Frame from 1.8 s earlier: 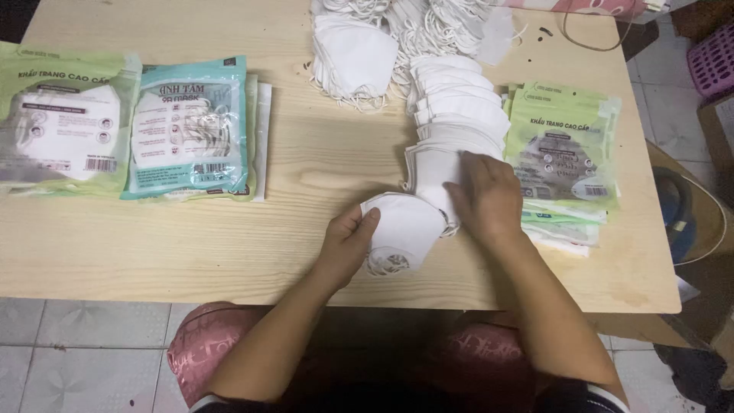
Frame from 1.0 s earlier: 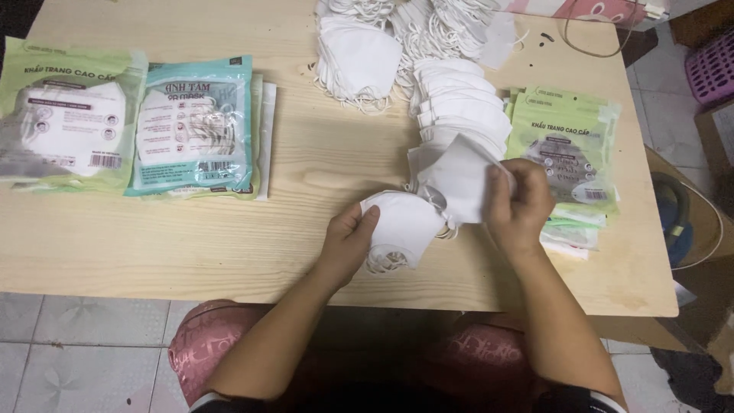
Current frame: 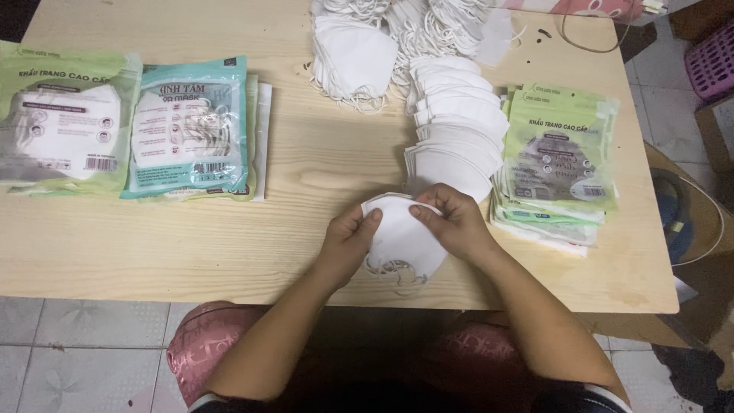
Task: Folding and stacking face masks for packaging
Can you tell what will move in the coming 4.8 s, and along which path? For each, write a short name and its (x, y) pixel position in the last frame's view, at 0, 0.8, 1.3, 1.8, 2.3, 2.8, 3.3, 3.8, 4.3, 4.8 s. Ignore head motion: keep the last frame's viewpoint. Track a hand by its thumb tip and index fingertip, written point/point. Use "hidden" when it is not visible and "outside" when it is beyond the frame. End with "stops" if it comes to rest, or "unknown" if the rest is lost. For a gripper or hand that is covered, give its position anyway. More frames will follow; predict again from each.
white folded face mask: hidden (450, 178) (450, 178) (446, 179) (447, 183) (459, 199) (406, 237) hidden hidden hidden
right hand: (416, 209)/(416, 204) (417, 201)/(419, 193) (444, 190)/(459, 158) (453, 177)/(455, 161) (474, 175)/(474, 165) (506, 176)/(509, 171) (410, 213)/(409, 204) (436, 188)/(444, 171) (453, 185)/(462, 172) (492, 178)/(495, 173)

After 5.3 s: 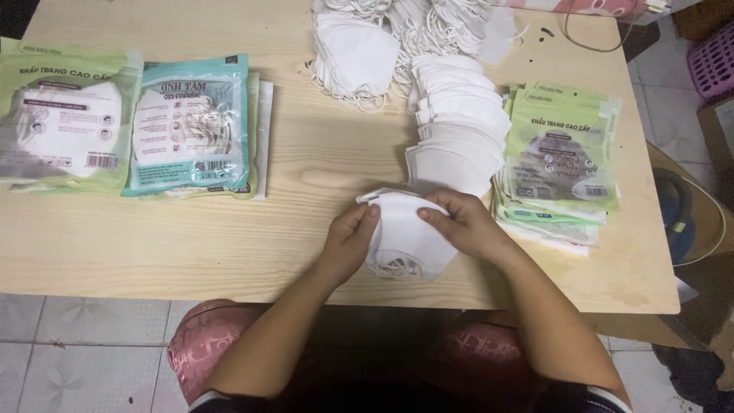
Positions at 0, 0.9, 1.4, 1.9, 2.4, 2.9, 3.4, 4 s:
white folded face mask: (451, 173) (451, 173) (445, 179) (452, 181) (427, 231) (409, 237) hidden hidden
left hand: (374, 204)/(388, 221) (369, 211)/(382, 223) (369, 211)/(383, 219) (369, 211)/(384, 217) (365, 211)/(379, 215) (375, 208)/(391, 218) (369, 210)/(382, 211) (369, 209)/(383, 190)
right hand: (424, 213)/(420, 214) (428, 191)/(433, 177) (448, 191)/(460, 162) (477, 171)/(483, 170) (434, 210)/(436, 216) (407, 212)/(411, 221) (435, 181)/(444, 171) (453, 182)/(464, 163)

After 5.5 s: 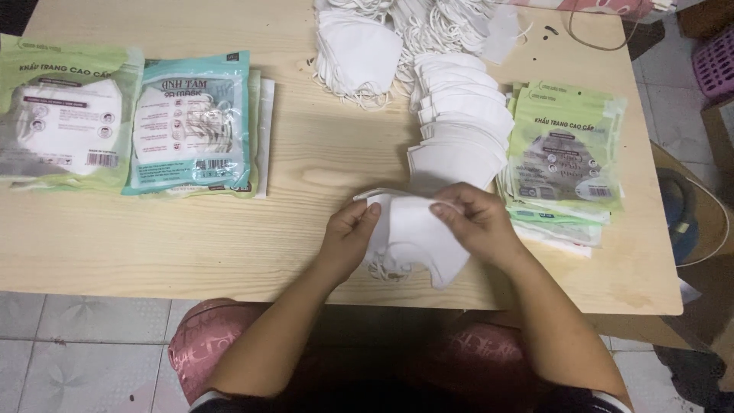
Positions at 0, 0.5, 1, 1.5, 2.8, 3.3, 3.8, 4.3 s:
white folded face mask: hidden (450, 172) (450, 172) (444, 179) (409, 228) hidden hidden hidden
white folded face mask: hidden hidden hidden hidden (449, 170) (443, 174) (448, 175) (412, 221)
left hand: (367, 203)/(379, 204) (371, 204)/(389, 219) (371, 208)/(386, 212) (371, 210)/(385, 211) (371, 207)/(387, 208) (370, 209)/(382, 207) (372, 204)/(379, 204) (371, 202)/(382, 193)
right hand: (436, 210)/(433, 201) (423, 209)/(420, 201) (446, 176)/(460, 152) (468, 167)/(468, 162) (420, 208)/(422, 209) (449, 186)/(463, 155) (481, 169)/(481, 164) (428, 199)/(430, 200)

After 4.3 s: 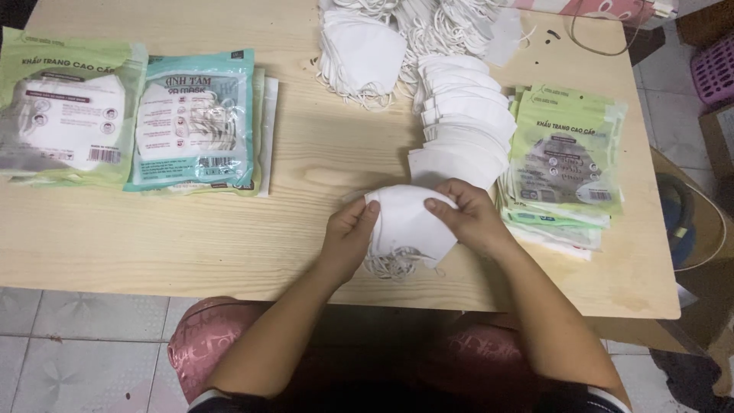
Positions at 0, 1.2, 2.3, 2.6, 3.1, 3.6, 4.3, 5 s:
white folded face mask: (452, 169) (446, 177) (408, 220) hidden hidden hidden hidden hidden
white folded face mask: hidden hidden (452, 169) (452, 169) (451, 174) (461, 192) (416, 236) hidden
left hand: (373, 203)/(384, 195) (372, 202)/(383, 196) (376, 202)/(385, 193) (372, 201)/(381, 193) (373, 201)/(383, 195) (372, 203)/(381, 195) (388, 214)/(392, 202) (381, 216)/(395, 211)
right hand: (430, 201)/(432, 202) (460, 174)/(466, 166) (427, 198)/(428, 199) (454, 176)/(461, 166) (445, 194)/(465, 167) (489, 174)/(492, 170) (419, 215)/(421, 212) (465, 182)/(482, 156)

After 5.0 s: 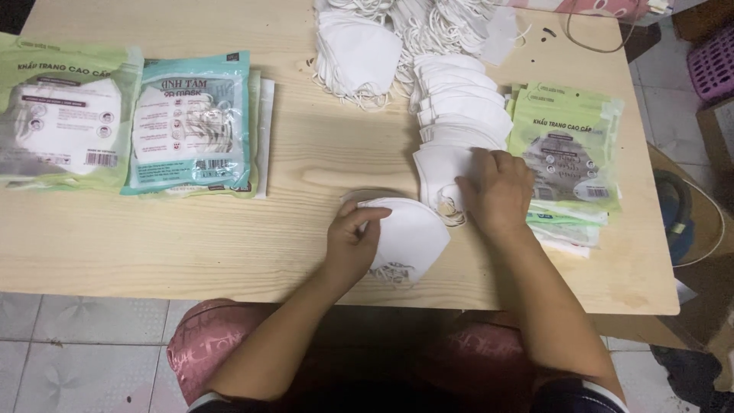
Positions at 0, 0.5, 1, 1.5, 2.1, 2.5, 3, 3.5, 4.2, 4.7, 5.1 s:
white folded face mask: (451, 174) (458, 182) (399, 225) hidden hidden hidden hidden hidden hidden hidden hidden
white folded face mask: hidden hidden (453, 170) (453, 170) (451, 175) (455, 171) (459, 182) (419, 214) (409, 224) hidden hidden
left hand: (378, 217)/(391, 211) (371, 214)/(380, 204) (372, 200)/(380, 203) (373, 200)/(380, 197) (371, 208)/(376, 206) (372, 207)/(366, 222) (367, 208)/(370, 188) (362, 203)/(378, 196) (363, 207)/(378, 196) (365, 203)/(381, 195) (367, 203)/(383, 198)
right hand: (461, 182)/(479, 156) (492, 164)/(494, 160) (421, 202)/(420, 198) (460, 181)/(470, 157) (458, 187)/(476, 157) (471, 175)/(481, 165) (473, 184)/(473, 177) (436, 208)/(440, 208) (428, 207)/(431, 212) (457, 179)/(477, 145) (460, 179)/(477, 147)

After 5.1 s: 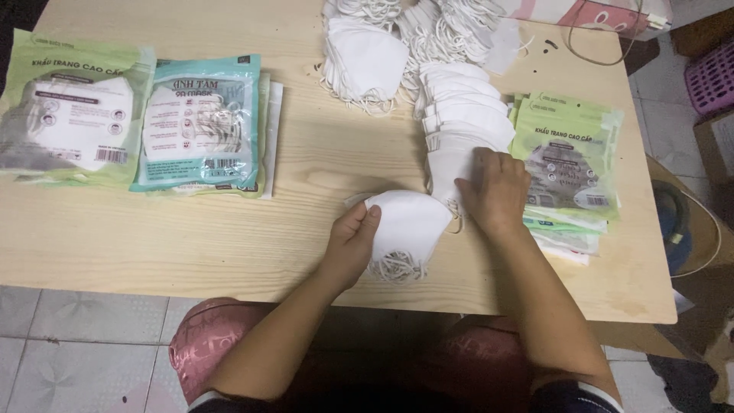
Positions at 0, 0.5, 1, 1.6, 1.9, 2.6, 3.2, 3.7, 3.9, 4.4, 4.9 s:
stack of white face masks: (407, 231) (406, 229) (405, 231) (394, 222) (389, 223) (415, 239) (399, 224) (378, 209) (379, 212) (396, 230) (403, 235)
white folded face mask: (459, 173) (492, 166) (416, 227) hidden hidden hidden hidden hidden hidden hidden hidden
white folded face mask: hidden hidden hidden hidden hidden (449, 171) (455, 178) (459, 203) (434, 233) (414, 244) (409, 243)
left hand: (372, 204)/(388, 200) (371, 205)/(386, 200) (369, 204)/(388, 198) (346, 203)/(366, 200) (342, 211)/(360, 205) (383, 215)/(399, 216) (361, 198)/(378, 195) (344, 192)/(358, 187) (351, 193)/(368, 189) (375, 208)/(391, 208) (379, 211)/(394, 208)
right hand: (463, 183)/(480, 153) (520, 163)/(528, 157) (431, 208)/(433, 208) (436, 180)/(431, 174) (402, 229)/(411, 188) (446, 192)/(460, 156) (462, 177)/(460, 162) (485, 183)/(497, 171) (456, 206)/(463, 197) (427, 219)/(426, 213) (426, 221)/(425, 214)

